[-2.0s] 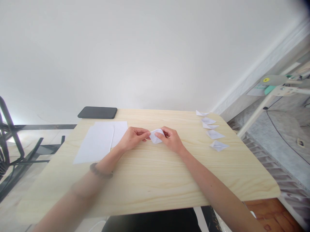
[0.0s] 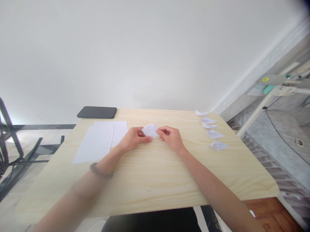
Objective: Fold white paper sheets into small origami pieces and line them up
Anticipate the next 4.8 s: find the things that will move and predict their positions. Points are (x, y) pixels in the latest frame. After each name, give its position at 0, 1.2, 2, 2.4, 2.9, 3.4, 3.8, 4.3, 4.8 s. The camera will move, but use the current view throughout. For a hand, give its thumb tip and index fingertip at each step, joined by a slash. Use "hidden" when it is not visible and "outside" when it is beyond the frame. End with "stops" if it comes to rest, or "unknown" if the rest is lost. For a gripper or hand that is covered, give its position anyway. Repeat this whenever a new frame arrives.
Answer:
left hand: (152, 139)/(151, 136) (150, 142)/(152, 135) (150, 134)/(152, 131) (151, 132)/(153, 130) (152, 134)/(153, 133) (152, 133)/(150, 133) (153, 132)/(151, 124) (153, 133)/(155, 131) (151, 132)/(154, 132)
right hand: (158, 131)/(157, 132) (159, 138)/(156, 135) (161, 132)/(158, 129) (160, 133)/(157, 129) (161, 130)/(159, 131) (159, 132)/(158, 132) stops

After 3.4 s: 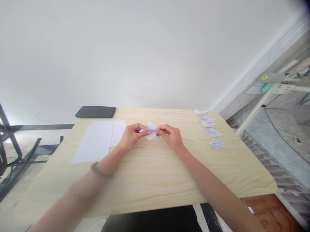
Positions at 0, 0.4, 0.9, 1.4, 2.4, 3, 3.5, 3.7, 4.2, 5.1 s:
white folded origami paper: (150, 130) (151, 133) (151, 133) (151, 133) (152, 135) (149, 137) (149, 138) (150, 134) (152, 129) (151, 128)
left hand: (151, 132)/(149, 132) (152, 132)/(150, 123) (152, 132)/(154, 130) (150, 131)/(153, 131) (150, 135)/(154, 135) (151, 134)/(151, 135) (148, 129)/(150, 137) (147, 128)/(149, 134) (148, 130)/(148, 132) (148, 130)/(148, 134)
right hand: (158, 131)/(157, 131) (158, 130)/(160, 129) (157, 130)/(158, 130) (157, 130)/(157, 135) (158, 131)/(159, 136) (155, 133)/(155, 136) (155, 134)/(155, 138) (156, 132)/(156, 136) stops

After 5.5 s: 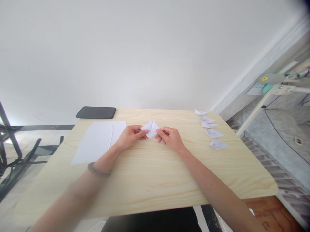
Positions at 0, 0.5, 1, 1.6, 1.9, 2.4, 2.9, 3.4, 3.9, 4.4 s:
white folded origami paper: (151, 129) (150, 131) (152, 135) (152, 134) (151, 135) (151, 136) (151, 135) (151, 134) (152, 133) (151, 131)
right hand: (158, 131)/(156, 136) (158, 132)/(156, 131) (160, 137)/(157, 137) (156, 133)/(157, 136) (155, 134)/(157, 137) (155, 134)/(158, 136) (155, 134)/(158, 136) (156, 137)/(155, 133) (157, 136)/(156, 132) (158, 133)/(158, 134)

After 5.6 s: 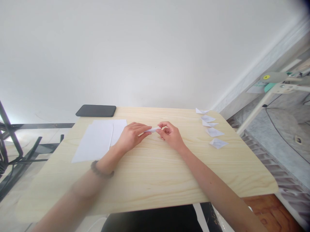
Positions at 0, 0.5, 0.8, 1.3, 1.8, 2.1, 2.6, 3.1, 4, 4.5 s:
left hand: (150, 134)/(152, 129) (151, 135)/(153, 132) (151, 134)/(152, 133) (151, 134)/(153, 135) (151, 132)/(155, 131) (149, 131)/(150, 133) (152, 132)/(152, 132) (153, 134)/(151, 134) (148, 127)/(148, 137) (150, 132)/(151, 132)
right hand: (158, 131)/(158, 128) (156, 133)/(155, 131) (156, 133)/(154, 134) (155, 134)/(156, 134) (159, 131)/(159, 133) (160, 130)/(161, 133) (161, 129)/(158, 133) (158, 132)/(158, 134) (158, 134)/(159, 141) (156, 137)/(158, 143)

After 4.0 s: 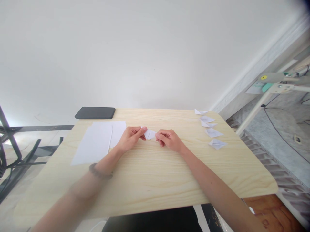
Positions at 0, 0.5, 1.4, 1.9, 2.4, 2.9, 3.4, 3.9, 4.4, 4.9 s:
left hand: (147, 129)/(147, 139) (149, 133)/(150, 133) (150, 131)/(151, 129) (151, 131)/(151, 130) (148, 129)/(150, 128) (147, 128)/(150, 129) (151, 133)/(151, 132) (152, 136)/(149, 130) (149, 128)/(150, 126) (152, 133)/(155, 130)
right hand: (157, 135)/(158, 142) (155, 138)/(158, 144) (157, 133)/(159, 137) (160, 131)/(158, 135) (159, 132)/(159, 136) (159, 131)/(159, 137) (157, 133)/(160, 140) (157, 134)/(159, 139) (155, 139)/(157, 142) (154, 139)/(157, 141)

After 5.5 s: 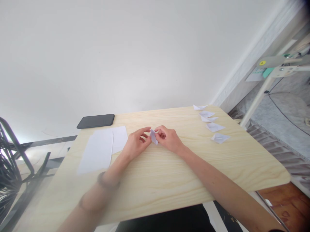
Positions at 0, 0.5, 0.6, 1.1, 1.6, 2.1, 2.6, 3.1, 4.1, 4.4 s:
left hand: (151, 137)/(152, 130) (149, 136)/(149, 129) (149, 136)/(150, 130) (150, 134)/(152, 130) (150, 135)/(150, 132) (149, 134)/(150, 133) (150, 134)/(151, 135) (154, 139)/(152, 136) (154, 140)/(155, 140) (154, 138)/(154, 137)

